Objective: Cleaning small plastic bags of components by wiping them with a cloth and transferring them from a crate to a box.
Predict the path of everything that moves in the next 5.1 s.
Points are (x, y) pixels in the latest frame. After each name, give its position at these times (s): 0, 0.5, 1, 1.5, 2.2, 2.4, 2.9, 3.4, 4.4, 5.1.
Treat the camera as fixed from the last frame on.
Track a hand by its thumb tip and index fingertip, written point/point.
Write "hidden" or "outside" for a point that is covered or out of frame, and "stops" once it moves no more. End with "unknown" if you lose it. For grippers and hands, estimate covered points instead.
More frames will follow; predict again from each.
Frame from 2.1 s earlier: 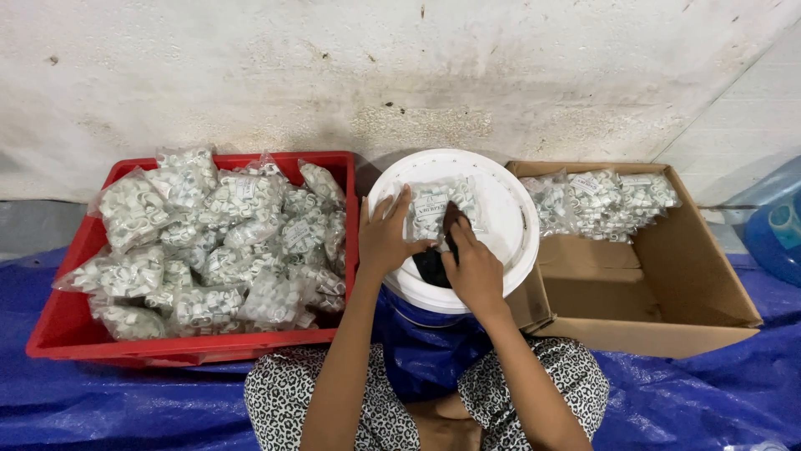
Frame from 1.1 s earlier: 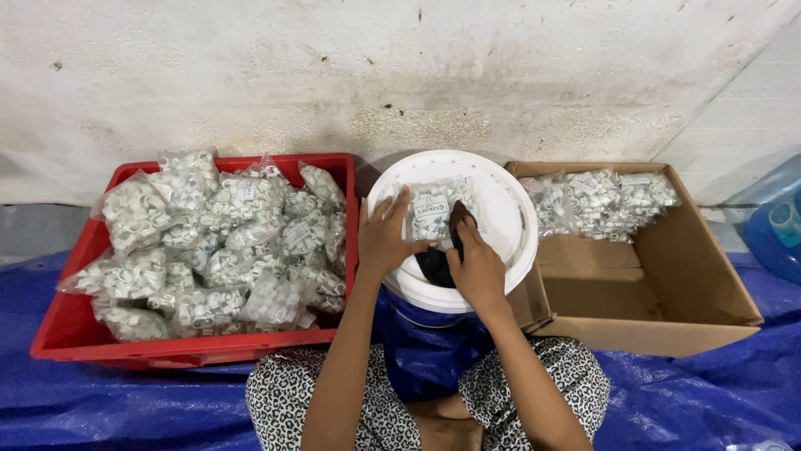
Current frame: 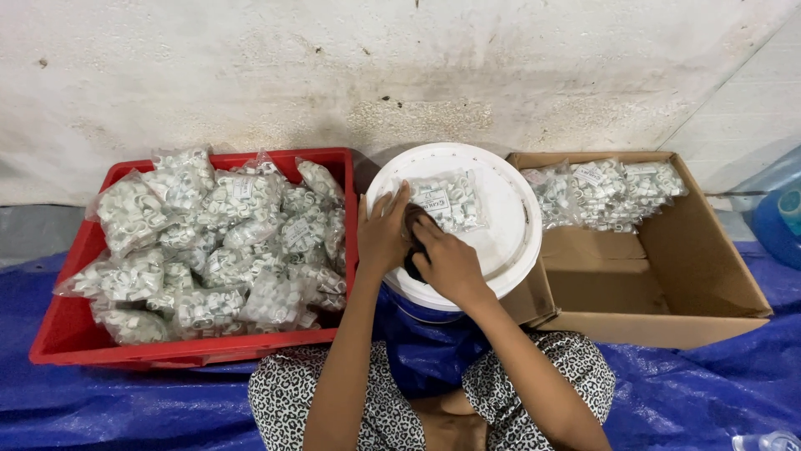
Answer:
dark brown and black cloth: (416, 241) (463, 234) (425, 246) (432, 243) (444, 249) (446, 250) (456, 239) (449, 245) (469, 244) (444, 250)
left hand: (414, 238)/(405, 184) (434, 241)/(407, 184) (420, 240)/(406, 184) (423, 240)/(407, 184) (423, 223)/(404, 185) (442, 223)/(410, 184) (432, 224)/(421, 179) (434, 226)/(423, 180) (441, 212)/(430, 188) (446, 240)/(432, 190)
right hand: (420, 257)/(415, 228) (468, 225)/(475, 200) (437, 257)/(430, 235) (441, 255)/(440, 230) (454, 257)/(447, 235) (459, 254)/(450, 234) (467, 241)/(457, 219) (463, 249)/(452, 226) (480, 235)/(466, 211) (455, 257)/(448, 232)

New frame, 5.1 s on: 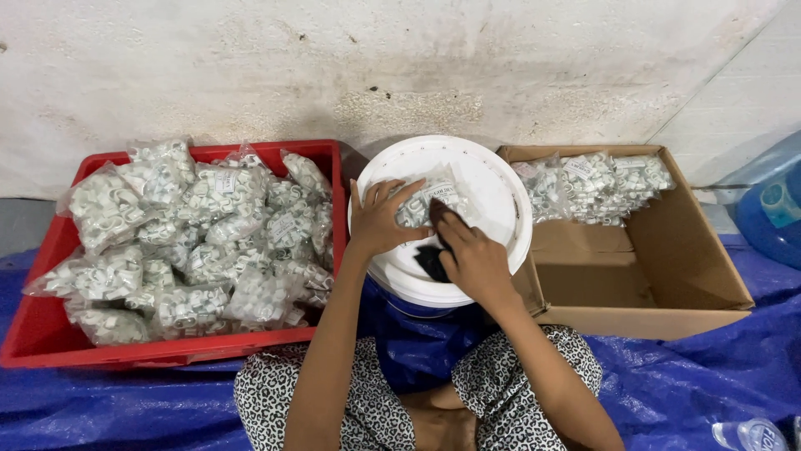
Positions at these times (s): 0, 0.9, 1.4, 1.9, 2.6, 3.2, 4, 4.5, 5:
dark brown and black cloth: (436, 243) (442, 239) (440, 244) (460, 239) (454, 240) (480, 230) (479, 235) (528, 246) (528, 246)
clear bag of white parts, black-print label: (428, 202) (429, 206) (435, 203) (432, 204) (432, 204) (435, 206) (426, 212) (430, 207) (458, 191)
left hand: (437, 234)/(423, 182) (429, 240)/(415, 183) (430, 238)/(415, 182) (434, 238)/(416, 185) (432, 238)/(418, 187) (433, 241)/(416, 186) (416, 206)/(380, 168) (420, 203)/(395, 194) (402, 188)/(399, 159)
right hand: (447, 250)/(439, 225) (451, 242)/(452, 212) (450, 245)/(446, 219) (468, 237)/(462, 213) (465, 246)/(454, 222) (485, 223)/(487, 194) (479, 215)/(464, 197) (452, 215)/(455, 191) (473, 195)/(507, 160)

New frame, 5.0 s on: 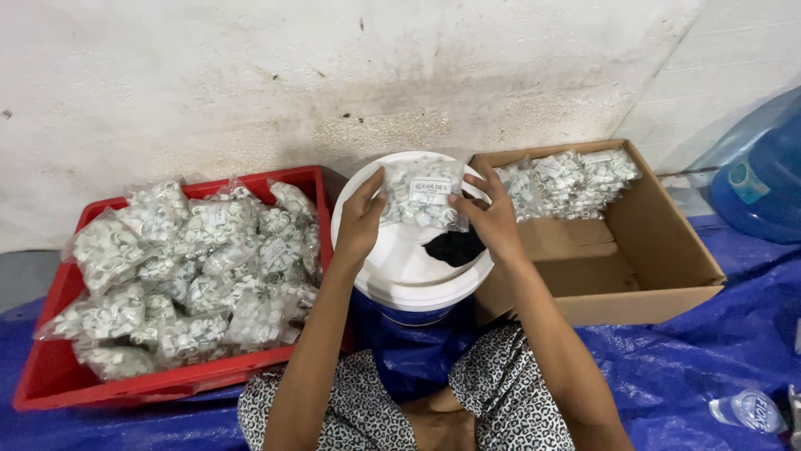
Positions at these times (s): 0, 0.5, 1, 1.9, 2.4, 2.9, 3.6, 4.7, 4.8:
clear bag of white parts, black-print label: (423, 193) (462, 202) (437, 229) (513, 190) stops
clear bag of white parts, red-print label: (233, 257) (233, 257) (233, 257) (233, 257) (233, 257) (233, 257) (356, 230) (392, 230) (393, 230)
left hand: (384, 197)/(381, 171) (437, 172)/(443, 154) (424, 194)/(424, 193) (439, 196)/(442, 179) (397, 264)/(415, 251) (345, 219)/(347, 210) (364, 237)/(358, 234) (404, 233)/(394, 209) (403, 230)/(390, 204)
right hand: (450, 200)/(481, 166) (482, 216)/(506, 200) (437, 243)/(474, 233) (464, 275)/(481, 254) (439, 290)/(433, 269) (389, 233)/(386, 222) (374, 232)/(395, 231) (446, 218)/(462, 205) (460, 215)/(467, 193)

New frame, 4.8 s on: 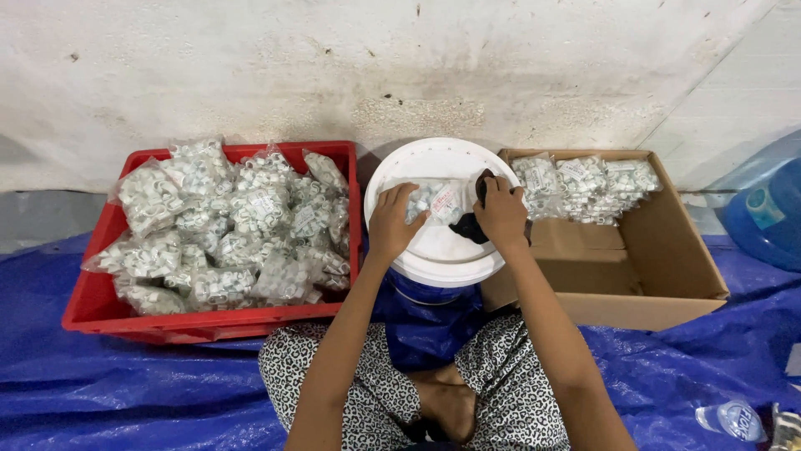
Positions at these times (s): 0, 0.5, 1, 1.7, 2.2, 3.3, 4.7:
dark brown and black cloth: (477, 215) (451, 219) (460, 222) (463, 215) (462, 219) (451, 215) (424, 216)
left hand: (427, 212)/(417, 186) (434, 218)/(423, 188) (430, 209)/(418, 182) (432, 206)/(420, 180) (436, 212)/(420, 179) (443, 223)/(411, 177) (418, 226)/(407, 176)
right hand: (481, 203)/(489, 183) (447, 214)/(453, 190) (454, 214)/(466, 198) (461, 218)/(459, 200) (463, 214)/(461, 197) (457, 216)/(458, 199) (425, 234)/(424, 214)

